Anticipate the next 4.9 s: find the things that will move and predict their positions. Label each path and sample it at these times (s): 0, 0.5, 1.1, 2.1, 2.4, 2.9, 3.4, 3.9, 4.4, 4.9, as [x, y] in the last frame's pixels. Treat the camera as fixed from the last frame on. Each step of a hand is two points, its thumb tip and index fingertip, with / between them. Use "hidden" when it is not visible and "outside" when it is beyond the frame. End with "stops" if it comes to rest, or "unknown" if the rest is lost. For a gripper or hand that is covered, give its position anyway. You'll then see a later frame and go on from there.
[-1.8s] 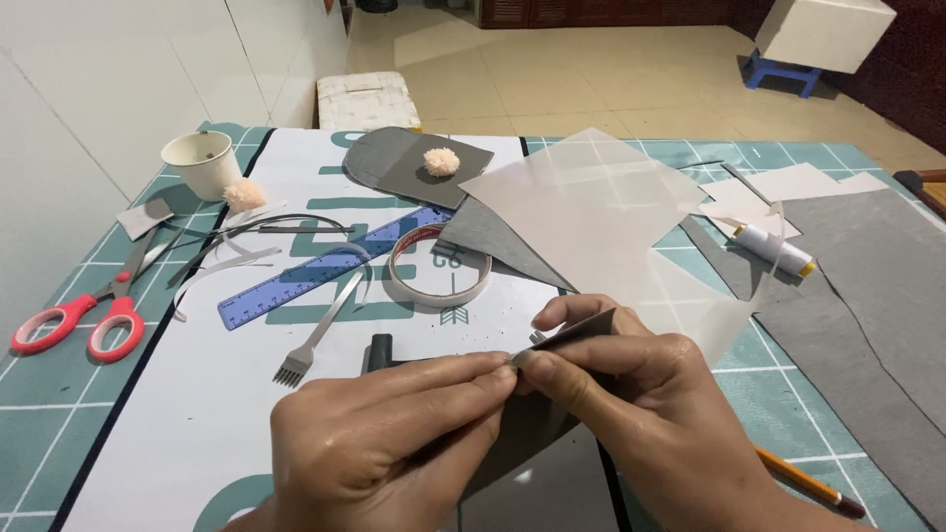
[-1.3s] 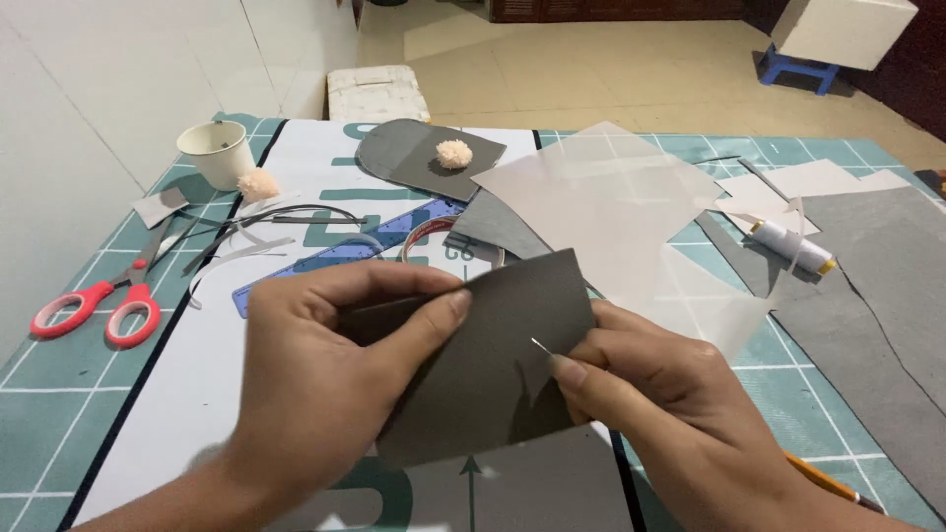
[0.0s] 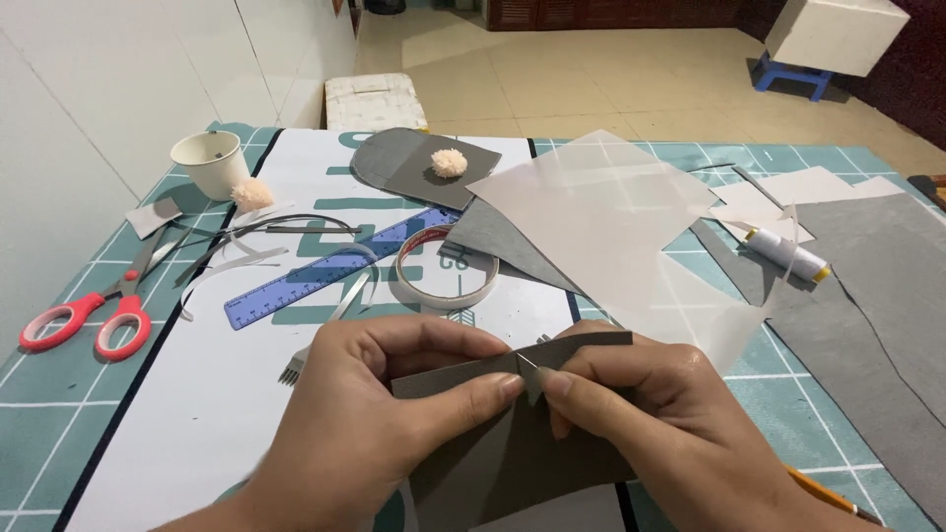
dark gray rectangular leather piece: [514, 437] [514, 436] [515, 436] [533, 399] [525, 395] [513, 397] [514, 385] [479, 390] [521, 431] [520, 433]
left hand: [518, 380]/[512, 356] [524, 365]/[517, 345] [526, 359]/[519, 344] [522, 450]/[528, 405] [501, 409]/[508, 386] [504, 390]/[511, 373] [501, 420]/[499, 395] [471, 337]/[468, 331] [512, 374]/[510, 331] [519, 384]/[509, 348]
right hand: [546, 372]/[550, 441] [544, 371]/[551, 441] [540, 372]/[552, 440] [541, 385]/[521, 432] [546, 366]/[507, 423] [541, 383]/[545, 439] [549, 395]/[540, 434] [550, 388]/[564, 449] [552, 368]/[567, 445] [545, 382]/[564, 459]

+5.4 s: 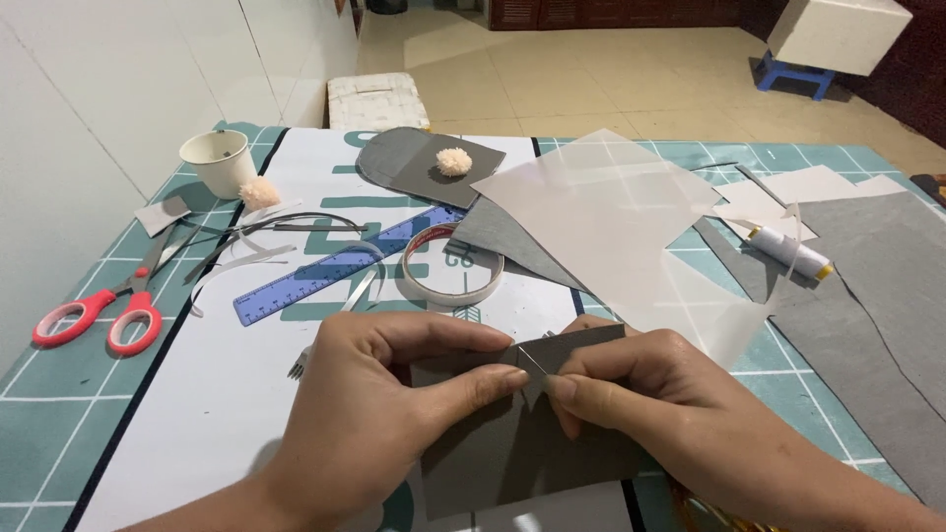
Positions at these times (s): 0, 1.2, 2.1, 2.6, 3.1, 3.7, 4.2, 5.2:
dark gray rectangular leather piece: [525, 424] [520, 419] [514, 387] [535, 401] [539, 417] [537, 420] [537, 421] [549, 419]
sewing needle: [534, 362] [529, 368] [549, 344] [550, 331] [542, 347] [539, 350] [536, 351] hidden
left hand: [523, 373]/[513, 351] [517, 397]/[517, 377] [493, 336]/[502, 325] [510, 355]/[517, 338] [520, 358]/[525, 347] [525, 368]/[530, 349] [523, 367]/[529, 352] [537, 401]/[535, 384]
right hand: [543, 374]/[573, 449] [544, 376]/[548, 431] [567, 339]/[568, 421] [564, 336]/[560, 404] [555, 341]/[561, 420] [550, 345]/[563, 421] [549, 345]/[559, 423] [556, 357]/[544, 423]

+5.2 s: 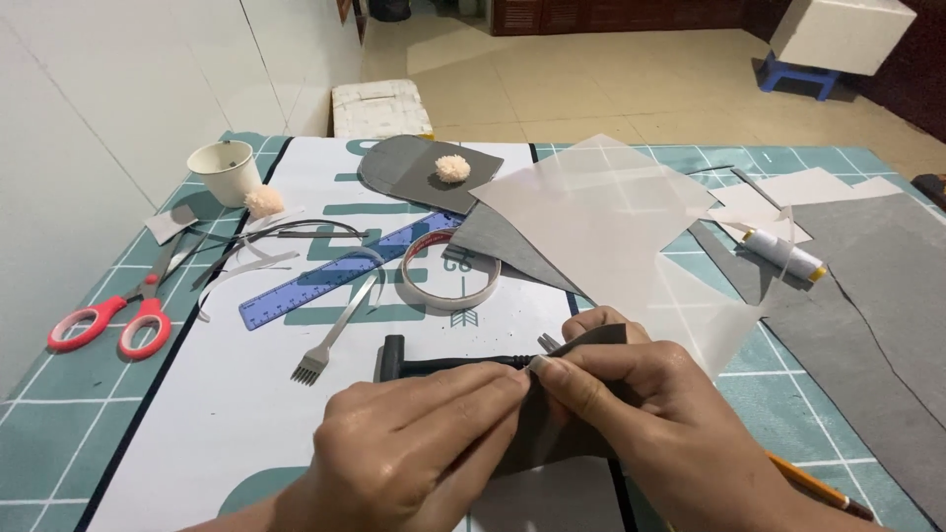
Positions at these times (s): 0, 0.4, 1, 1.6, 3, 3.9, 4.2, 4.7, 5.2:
dark gray rectangular leather piece: [535, 421] [525, 409] [516, 415] [528, 436] [527, 433] [525, 442] [533, 444] [516, 413] [502, 414]
left hand: [521, 404]/[519, 387] [521, 386]/[523, 368] [502, 359]/[502, 350] [508, 364]/[511, 359] [510, 370]/[519, 361] [508, 386]/[516, 377] [526, 403]/[525, 392] [498, 373]/[502, 365] [510, 365]/[507, 358]
right hand: [544, 361]/[533, 425] [540, 356]/[529, 422] [550, 370]/[561, 433] [538, 367]/[544, 426] [539, 366]/[550, 432] [535, 366]/[551, 434] [536, 366]/[546, 435] [546, 375]/[571, 445] [554, 370]/[572, 435]

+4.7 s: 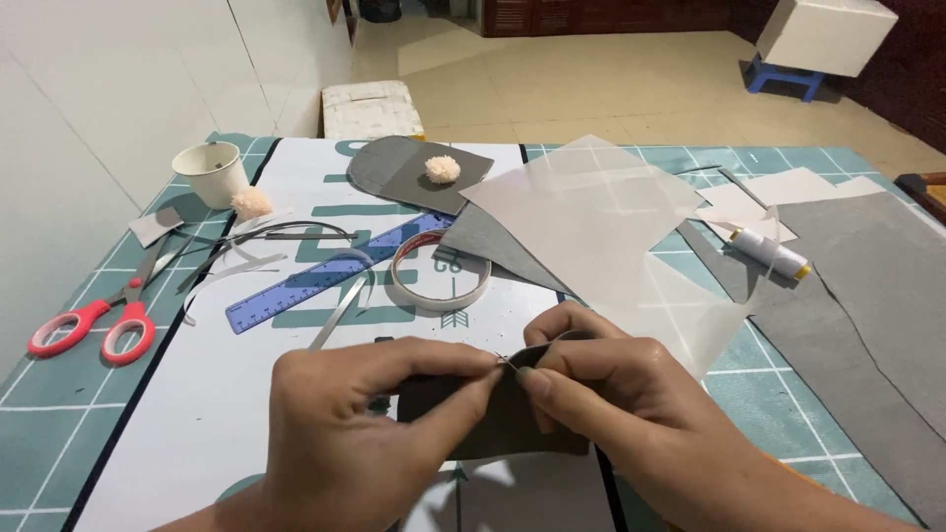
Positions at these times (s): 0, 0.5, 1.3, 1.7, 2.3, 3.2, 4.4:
dark gray rectangular leather piece: [503, 411] [490, 412] [496, 423] [496, 430] [495, 427] [507, 421] [516, 424]
sewing needle: [510, 365] [518, 363] [513, 364] [509, 366] [510, 366] [506, 365] [536, 347]
left hand: [484, 371]/[489, 363] [498, 363]/[495, 356] [497, 368]/[492, 355] [501, 367]/[491, 361] [502, 370]/[492, 365] [505, 398]/[503, 384] [492, 358]/[497, 359]
right hand: [533, 372]/[559, 443] [542, 368]/[560, 433] [529, 369]/[541, 438] [527, 378]/[535, 444] [525, 376]/[541, 445] [526, 362]/[540, 430] [548, 367]/[547, 396]

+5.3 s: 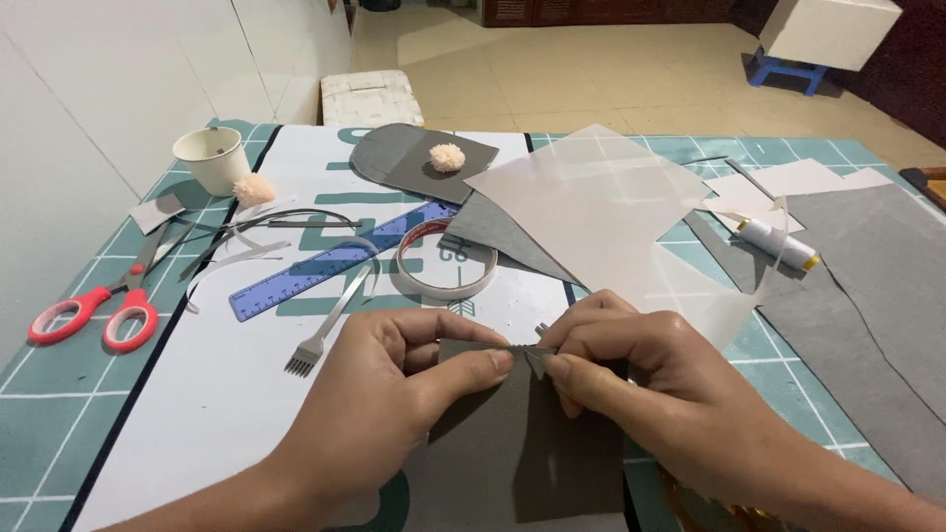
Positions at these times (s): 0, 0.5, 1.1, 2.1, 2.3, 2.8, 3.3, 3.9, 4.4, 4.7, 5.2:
dark gray rectangular leather piece: [520, 434] [519, 437] [521, 434] [508, 423] [504, 428] [500, 434] stops
left hand: [510, 355]/[512, 360] [508, 363]/[513, 364] [512, 382]/[514, 363] [495, 356]/[496, 347] [500, 344]/[499, 346] [501, 350]/[503, 355] [491, 348]/[500, 350] [495, 349]/[500, 352] [499, 356]/[505, 356] [504, 357]/[507, 357] [507, 361]/[509, 358]
right hand: [546, 355]/[572, 422] [546, 360]/[574, 426] [537, 361]/[557, 427] [533, 364]/[549, 431] [537, 357]/[565, 424] [550, 375]/[578, 438] [545, 372]/[568, 432] [545, 377]/[565, 436] [545, 377]/[564, 435] [542, 380]/[575, 436] [544, 375]/[577, 438]

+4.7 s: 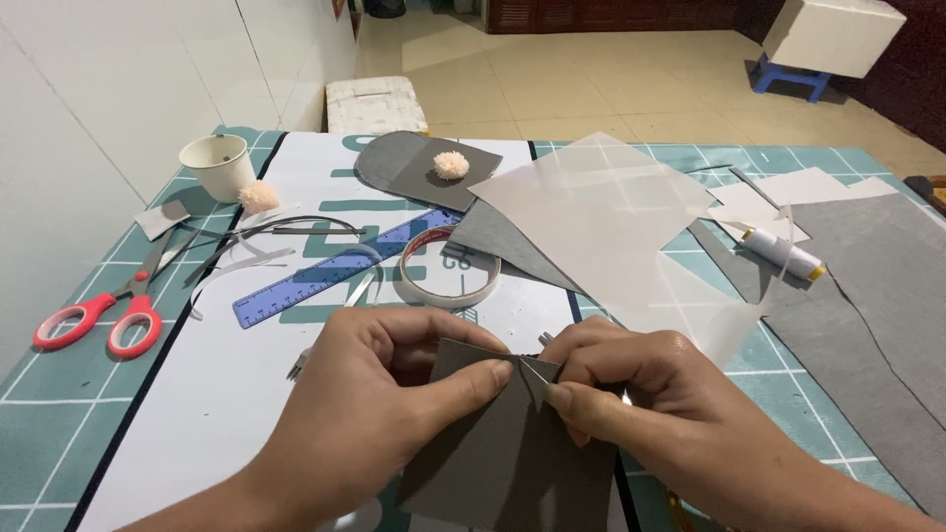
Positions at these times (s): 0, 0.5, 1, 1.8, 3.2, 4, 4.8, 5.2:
dark gray rectangular leather piece: [510, 442] [511, 445] [519, 436] [516, 426] [524, 422] [531, 437] stops
sewing needle: [537, 372] [536, 372] [527, 364] [532, 356] [559, 344] [535, 370] [526, 368] hidden
left hand: [509, 365]/[511, 365] [511, 369]/[514, 366] [491, 396]/[506, 367] [509, 369]/[510, 358] [495, 353]/[507, 358] [509, 380]/[522, 363] [504, 400]/[515, 370] [515, 420]/[527, 391]
right hand: [547, 389]/[580, 446] [549, 384]/[582, 447] [545, 370]/[562, 435] [556, 359]/[588, 433] [573, 353]/[598, 412] [552, 378]/[575, 447] [543, 372]/[551, 423] [538, 370]/[550, 423]

